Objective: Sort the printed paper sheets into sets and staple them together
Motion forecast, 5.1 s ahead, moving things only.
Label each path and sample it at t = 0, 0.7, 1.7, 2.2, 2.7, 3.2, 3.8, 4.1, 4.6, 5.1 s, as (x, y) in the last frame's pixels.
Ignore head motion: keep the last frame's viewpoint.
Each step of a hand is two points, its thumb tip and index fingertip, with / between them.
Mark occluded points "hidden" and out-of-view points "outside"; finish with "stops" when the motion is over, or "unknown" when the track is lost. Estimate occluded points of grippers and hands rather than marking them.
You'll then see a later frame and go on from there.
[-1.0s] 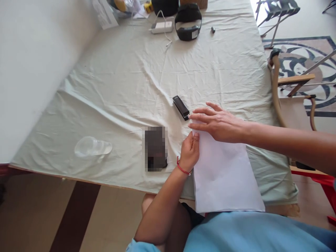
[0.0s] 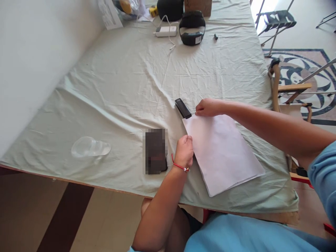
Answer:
stack of printed paper sheets: (222, 153) (226, 155) (215, 138) (213, 136) (192, 137) (188, 135) (189, 133) (189, 132) (187, 130) (183, 129)
set of paper sheets with blank top page: hidden hidden hidden hidden (226, 127) (220, 129) (225, 124) (230, 123) (229, 128) (217, 127)
left hand: (194, 134)/(192, 142) (195, 137)/(195, 145) (205, 137)/(201, 137) (188, 130)/(188, 133) (184, 134)/(184, 130) (189, 133)/(185, 136) (184, 131)/(179, 131) (183, 135)/(177, 124) (188, 137)/(190, 135) (189, 133)/(187, 135)
right hand: (198, 114)/(200, 118) (197, 111)/(186, 110) (226, 102)/(223, 98) (224, 109)/(225, 105) (232, 103)/(232, 96) (227, 107)/(226, 100) (234, 103)/(234, 98) (236, 100)/(236, 94) (232, 102)/(232, 97) (226, 105)/(225, 99)

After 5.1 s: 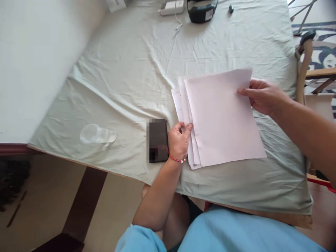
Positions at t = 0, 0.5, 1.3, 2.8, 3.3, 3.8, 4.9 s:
stack of printed paper sheets: (186, 119) (187, 122) (189, 127) (207, 127) (207, 126) (207, 127) (192, 126)
set of paper sheets with blank top page: (225, 119) (234, 114) (225, 120) hidden hidden (282, 105) (232, 121)
right hand: (237, 94)/(236, 87) (245, 91)/(245, 83) (236, 96)/(237, 89) unknown

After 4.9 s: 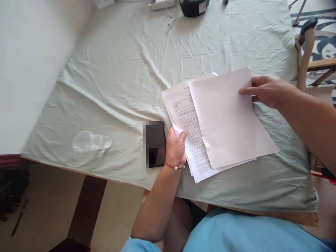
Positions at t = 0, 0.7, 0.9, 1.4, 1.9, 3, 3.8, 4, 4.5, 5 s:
stack of printed paper sheets: (190, 127) (193, 133) (193, 132) (191, 133) (186, 131) (193, 135) (198, 132) (199, 133) (197, 133) (193, 132)
set of paper sheets with blank top page: (231, 119) (237, 121) (237, 122) (236, 124) (237, 110) (233, 116) (244, 97) (247, 99) (243, 103) (235, 105)
left hand: (189, 130)/(183, 121) (188, 124)/(185, 122) (185, 126)/(185, 123) (184, 126)/(183, 123) (187, 126)/(183, 120) (195, 126)/(186, 121) (193, 127)/(186, 122) (194, 128)/(185, 123) stops
right hand: (238, 93)/(240, 89) (237, 92)/(239, 86) (234, 93)/(236, 88) (231, 97)/(230, 94) (243, 88)/(243, 81) (244, 89)/(243, 76) (252, 79)/(251, 67) (251, 80)/(251, 68) (248, 83)/(248, 73) (244, 85)/(245, 77)

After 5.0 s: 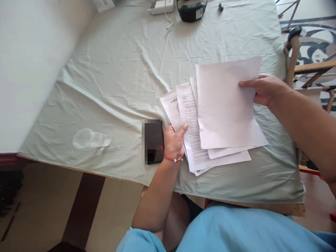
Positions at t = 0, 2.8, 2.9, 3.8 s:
set of paper sheets with blank top page: (230, 105) (236, 114) (236, 114) (234, 106)

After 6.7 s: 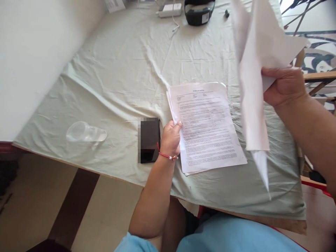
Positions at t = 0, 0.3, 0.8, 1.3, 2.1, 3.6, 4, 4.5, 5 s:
stack of printed paper sheets: (205, 127) (191, 156) (187, 147) (190, 148) (191, 148) (206, 126) (192, 127) stops
set of paper sheets with blank top page: (258, 80) (219, 107) (217, 108) (216, 110) (215, 109) (262, 84) (235, 107) stops
left hand: (185, 120)/(184, 119) (186, 119)/(185, 118) (180, 119)/(180, 114) (181, 118)/(181, 114) (181, 126)/(179, 121) (187, 123)/(183, 115) stops
right hand: (257, 73)/(263, 58) (233, 93)/(234, 81) (233, 94)/(234, 83) (234, 95)/(234, 84) (233, 95)/(232, 85) (255, 73)/(258, 65) (248, 83)/(246, 74) stops

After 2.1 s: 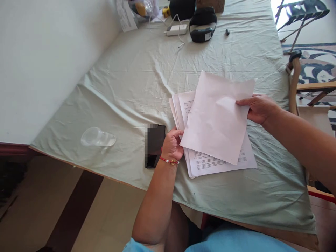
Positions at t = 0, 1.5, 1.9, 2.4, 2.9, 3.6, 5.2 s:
stack of printed paper sheets: (195, 154) (210, 133) (196, 134) (198, 134) (197, 134) (193, 131) (207, 131)
set of paper sheets with blank top page: (218, 117) (262, 95) (237, 115) (238, 116) (238, 115) (232, 118) (259, 106)
left hand: (186, 132)/(184, 127) (191, 130)/(188, 122) (191, 129)/(188, 122) (193, 130)/(190, 124) (193, 130)/(189, 124) (190, 128)/(186, 122) (188, 125)/(185, 120)
right hand: (235, 104)/(233, 94) (255, 85)/(258, 78) (249, 93)/(247, 85) (247, 94)/(247, 86) (248, 94)/(247, 86) (243, 95)/(243, 89) (256, 87)/(256, 82)

